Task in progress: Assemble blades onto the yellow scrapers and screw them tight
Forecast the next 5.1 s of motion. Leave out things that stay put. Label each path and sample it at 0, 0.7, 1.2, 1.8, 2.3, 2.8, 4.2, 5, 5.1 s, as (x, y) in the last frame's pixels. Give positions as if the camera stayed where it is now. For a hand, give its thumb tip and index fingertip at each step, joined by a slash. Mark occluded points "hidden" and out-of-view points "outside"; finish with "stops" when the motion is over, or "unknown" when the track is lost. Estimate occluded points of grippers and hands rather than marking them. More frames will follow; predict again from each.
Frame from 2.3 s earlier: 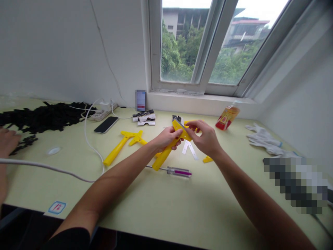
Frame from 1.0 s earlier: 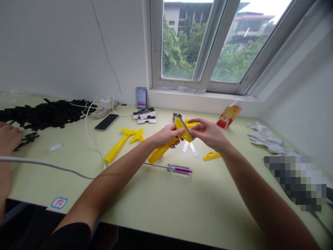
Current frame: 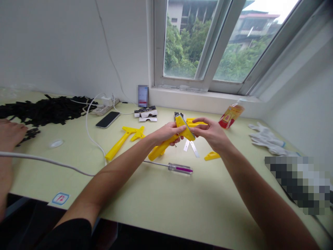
yellow scraper with blade: (172, 139) (173, 138) (171, 136) (159, 127) (158, 127) (158, 127) (178, 130) stops
tiny metal screw: hidden hidden hidden hidden hidden (166, 143) (181, 125) stops
left hand: (190, 127)/(186, 132) (190, 129)/(184, 135) (185, 125)/(180, 132) (175, 115)/(170, 121) (174, 116)/(169, 121) (174, 116)/(170, 121) (187, 130)/(183, 136) stops
right hand: (189, 128)/(192, 123) (189, 130)/(194, 125) (190, 127)/(191, 122) (167, 142)/(165, 143) (167, 140)/(165, 143) (167, 142)/(166, 144) (180, 123)/(183, 111) (182, 126)/(181, 112) (183, 125)/(182, 111)

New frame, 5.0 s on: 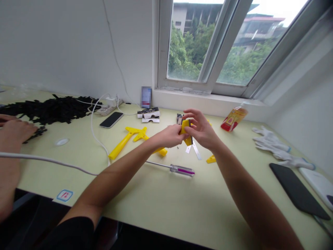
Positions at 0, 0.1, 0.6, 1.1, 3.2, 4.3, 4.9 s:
yellow scraper with blade: (181, 133) (181, 133) (178, 135) (174, 136) (175, 136) (184, 128) (172, 117)
left hand: (191, 135)/(187, 139) (192, 134)/(188, 138) (190, 133)/(185, 138) (185, 134)/(181, 138) (188, 133)/(183, 138) (189, 135)/(189, 118) (177, 121)/(178, 112)
right hand: (186, 128)/(185, 114) (186, 127)/(185, 114) (188, 126)/(184, 126) (184, 129)/(179, 129) (183, 126)/(187, 123) (189, 125)/(194, 115) (183, 135)/(182, 134)

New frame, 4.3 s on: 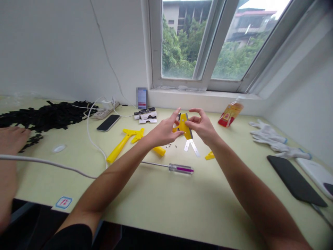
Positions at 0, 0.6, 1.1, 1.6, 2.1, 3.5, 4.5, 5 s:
yellow scraper with blade: (180, 126) (168, 117) (161, 128) (169, 131) (169, 131) (155, 128) (159, 131) (157, 130)
screwdriver with clear purple handle: (170, 167) (170, 167) (170, 167) (170, 167) (170, 167) (219, 123) (215, 107) (208, 112)
tiny metal screw: hidden hidden (175, 136) (186, 121) (186, 121) (167, 109) (173, 115) (170, 114)
left hand: (185, 133)/(185, 117) (173, 119)/(173, 110) (175, 116)/(171, 117) (183, 123)/(180, 125) (184, 124)/(179, 127) (168, 111)/(162, 114) (172, 117)/(167, 119) (170, 114)/(166, 116)
right hand: (184, 123)/(189, 112) (180, 133)/(179, 132) (179, 137)/(177, 138) (186, 121)/(188, 120) (185, 121)/(190, 115) (251, 95)/(243, 100) (245, 105)/(245, 95) (226, 106)/(232, 105)

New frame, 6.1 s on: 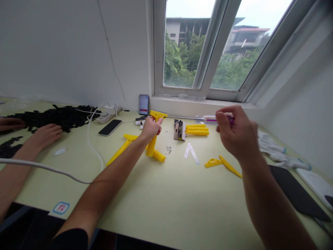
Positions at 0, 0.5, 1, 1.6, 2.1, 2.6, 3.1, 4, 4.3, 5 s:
yellow scraper with blade: (154, 134) (153, 134) (153, 134) (154, 135) (153, 135) (153, 135) (146, 123) (176, 122) (193, 126) (195, 128)
screwdriver with clear purple handle: (198, 119) (197, 118) (197, 117) (196, 120) (195, 120) (198, 120) (193, 144) (177, 180) stops
left hand: (163, 118)/(161, 120) (163, 118)/(162, 120) (164, 119)/(162, 121) (164, 120)/(161, 122) (164, 120)/(161, 122) (164, 122)/(162, 123) (147, 108)/(148, 108) (173, 122)/(171, 118) (152, 118)/(154, 115) (147, 126)/(147, 120)
right hand: (215, 116)/(216, 111) (214, 118)/(217, 109) (214, 116)/(217, 106) (213, 116)/(214, 112) (209, 118)/(211, 116) (209, 119)/(212, 115) (206, 131)/(199, 130) (180, 133)/(177, 132) (203, 132)/(201, 126) (203, 133)/(202, 129)

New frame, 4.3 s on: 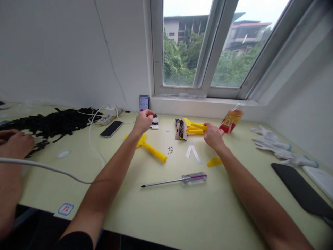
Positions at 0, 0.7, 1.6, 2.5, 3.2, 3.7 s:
yellow scraper with blade: (195, 126) (196, 127) (207, 109) (179, 136) (182, 131) (194, 133)
black and white card sleeve: (151, 116) (148, 118) (191, 136) (184, 123) (184, 111) (185, 129)
left hand: (153, 118)/(154, 116) (148, 127)/(148, 121) (182, 140)/(191, 138) (181, 125)/(179, 121) (180, 112)/(170, 104) (180, 135)/(183, 123)
right hand: (205, 131)/(203, 126) (205, 132)/(204, 128) (200, 118)/(200, 108) (193, 128)/(187, 120) (188, 135)/(185, 119) (203, 134)/(201, 133)

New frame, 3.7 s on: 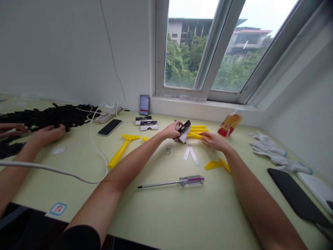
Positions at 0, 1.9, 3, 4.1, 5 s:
yellow scraper body: (149, 144) (149, 144) (153, 156) (154, 156) (162, 159)
steel scraper blade: (195, 157) hidden (193, 160) (194, 163) (187, 142)
left hand: (178, 136)/(182, 125) (161, 163)/(174, 146) (158, 149)/(159, 143) (157, 149)/(158, 144) (167, 152)/(167, 146)

